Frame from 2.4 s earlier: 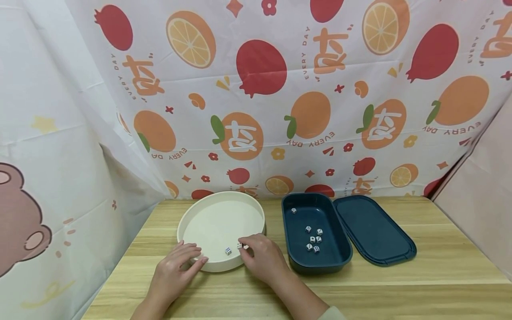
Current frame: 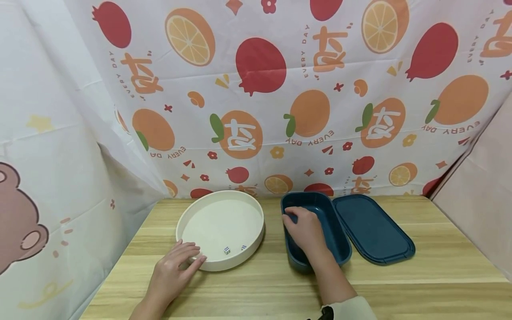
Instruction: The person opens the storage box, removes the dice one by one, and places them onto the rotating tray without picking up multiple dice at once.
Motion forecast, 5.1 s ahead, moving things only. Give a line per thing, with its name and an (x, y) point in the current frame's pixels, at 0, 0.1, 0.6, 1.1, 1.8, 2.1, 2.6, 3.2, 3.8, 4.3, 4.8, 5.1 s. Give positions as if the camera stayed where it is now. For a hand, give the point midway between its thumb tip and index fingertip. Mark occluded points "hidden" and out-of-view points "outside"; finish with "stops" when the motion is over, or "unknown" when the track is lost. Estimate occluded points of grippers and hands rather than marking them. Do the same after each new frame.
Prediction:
small white die: hidden hidden hidden hidden hidden hidden hidden (299, 246) (296, 236) (293, 222) (284, 211) (272, 212)
right hand: (269, 214) (273, 214) (277, 226) (281, 239) (284, 246) (282, 247) (284, 247) (286, 248) (282, 240) (278, 225) (269, 213) (255, 213)

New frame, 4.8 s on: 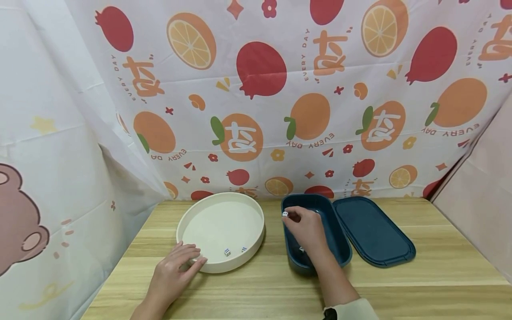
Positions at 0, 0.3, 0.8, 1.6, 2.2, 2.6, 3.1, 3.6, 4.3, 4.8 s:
small white die: (285, 213) (273, 214) (251, 230) (240, 244) (238, 245) (238, 245) hidden hidden (240, 254) (240, 254)
right hand: (269, 215) (256, 215) (235, 232) (224, 246) (223, 245) (224, 246) (223, 246) (223, 247) (264, 217) (288, 222)

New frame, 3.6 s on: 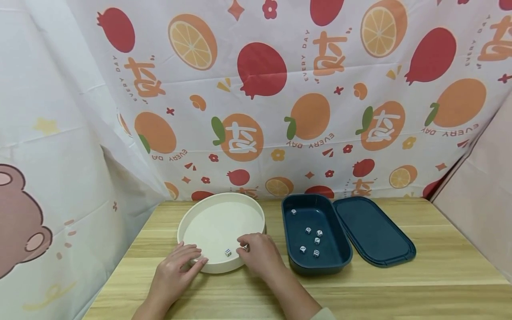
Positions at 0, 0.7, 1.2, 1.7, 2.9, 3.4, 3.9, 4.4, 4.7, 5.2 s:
small white die: (308, 230) hidden hidden hidden hidden hidden (297, 232) (296, 229) (295, 227) (292, 218)
right hand: (224, 246) (264, 217) (288, 221) (289, 231) (285, 249) (284, 239) (282, 234) (281, 231) (280, 228) (277, 221)

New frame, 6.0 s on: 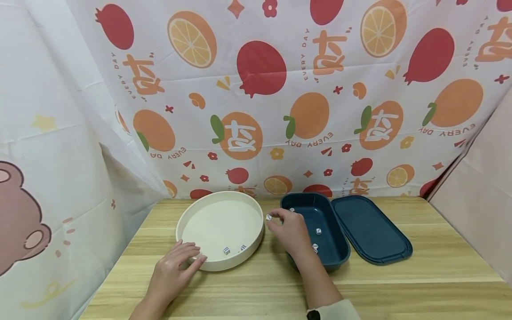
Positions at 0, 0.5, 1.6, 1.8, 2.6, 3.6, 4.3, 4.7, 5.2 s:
small white die: (269, 217) (242, 237) (229, 247) (230, 247) (229, 249) stops
right hand: (253, 218) (226, 238) (213, 251) (214, 252) (213, 252) (213, 254) (239, 226) (285, 211) (299, 222)

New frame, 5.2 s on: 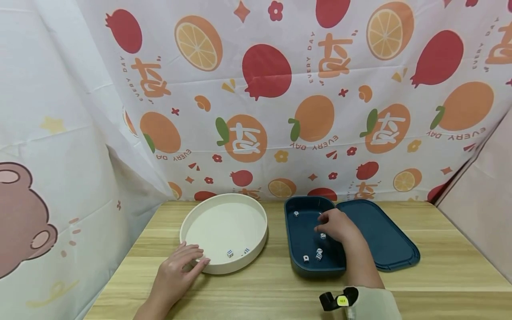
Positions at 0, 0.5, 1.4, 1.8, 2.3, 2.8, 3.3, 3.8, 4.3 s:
small white die: (322, 236) hidden hidden hidden (312, 237) (312, 236) (312, 235) (310, 228) (310, 219)
right hand: (304, 226) (299, 235) (301, 245) (301, 242) (298, 238) (297, 239) (296, 238) (294, 232) (293, 223)

